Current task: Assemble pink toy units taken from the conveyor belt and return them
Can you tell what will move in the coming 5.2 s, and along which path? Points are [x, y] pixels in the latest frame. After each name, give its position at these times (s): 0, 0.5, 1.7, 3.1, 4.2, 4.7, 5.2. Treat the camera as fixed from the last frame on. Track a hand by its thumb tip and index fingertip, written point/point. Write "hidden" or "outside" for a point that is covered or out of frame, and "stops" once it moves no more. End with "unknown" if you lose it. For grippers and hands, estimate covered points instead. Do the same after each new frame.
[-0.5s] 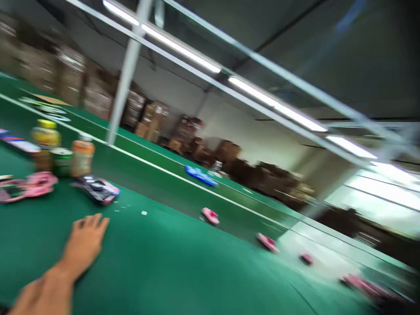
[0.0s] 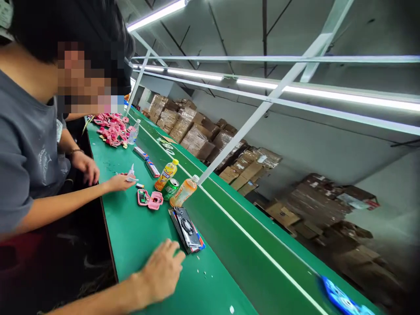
pink toy camera: [150, 199] [162, 249] outside outside outside outside outside
left hand: [178, 263]/[181, 250] [172, 269]/[172, 238] [173, 297]/[180, 294] outside outside outside outside

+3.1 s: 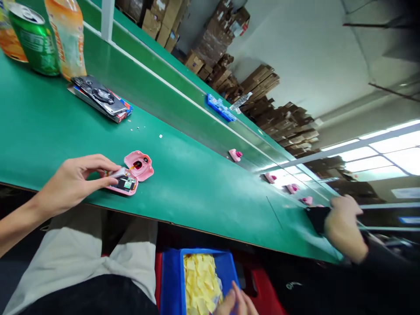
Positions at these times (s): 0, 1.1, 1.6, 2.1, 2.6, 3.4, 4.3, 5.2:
pink toy camera: [131, 173] [135, 179] [135, 181] [135, 180] [132, 174] [138, 158] [134, 141] [144, 142]
left hand: [119, 176]/[121, 170] [116, 167]/[124, 178] [117, 188]/[126, 178] [117, 191]/[123, 187] [117, 191]/[122, 179] [123, 157]/[134, 157] [124, 140]/[121, 119] [133, 129]/[138, 129]

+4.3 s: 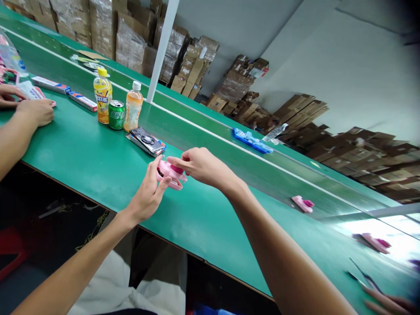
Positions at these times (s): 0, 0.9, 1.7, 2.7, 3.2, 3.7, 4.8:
pink toy camera: [171, 173] [181, 175] [198, 184] [204, 191] [204, 192] [210, 193] [215, 205]
left hand: [170, 174]/[166, 158] [174, 166]/[175, 165] [195, 177]/[190, 174] [206, 184]/[196, 179] [207, 184]/[197, 179] [214, 183]/[204, 180] [213, 195]/[207, 186]
right hand: [166, 157]/[185, 173] [187, 177]/[188, 181] [220, 191]/[205, 190] [226, 198]/[212, 192] [223, 196]/[211, 191] [231, 204]/[220, 197] [258, 217]/[246, 201]

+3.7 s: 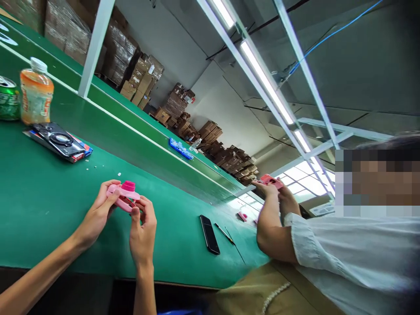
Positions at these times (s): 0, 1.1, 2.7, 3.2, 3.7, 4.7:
pink toy camera: [125, 196] [122, 206] [181, 179] stops
pink toy camera: hidden hidden hidden outside [53, 190] [102, 226]
left hand: [121, 186]/[119, 183] [112, 199]/[117, 189] unknown
right hand: [135, 204]/[131, 199] [147, 213]/[144, 200] [182, 184]/[186, 183] unknown

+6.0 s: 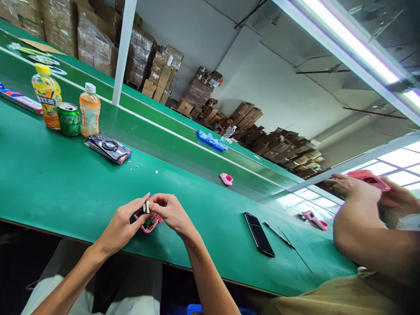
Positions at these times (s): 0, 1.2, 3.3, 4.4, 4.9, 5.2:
left hand: [149, 213]/[152, 195] [157, 221]/[148, 222] [129, 246]/[144, 229] unknown
right hand: [148, 205]/[150, 210] [221, 294]/[221, 291] [150, 239]/[144, 231] unknown

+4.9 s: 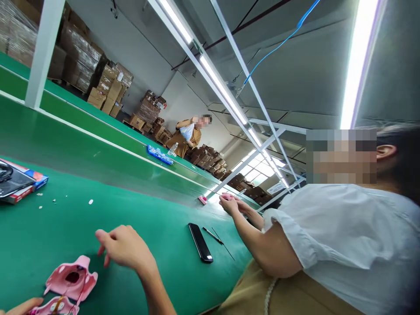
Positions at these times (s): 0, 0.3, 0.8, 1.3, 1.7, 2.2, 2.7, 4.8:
pink toy camera: hidden outside hidden hidden hidden hidden [84, 257] [157, 192]
pink toy camera: hidden hidden outside outside outside outside outside [51, 280]
right hand: [97, 235]/[95, 261] [34, 311]/[77, 279] [29, 266]/[31, 247] [26, 228]/[29, 221] [54, 248]/[57, 235] [89, 244]/[87, 234] [97, 236]/[108, 228] [60, 300]/[85, 252]

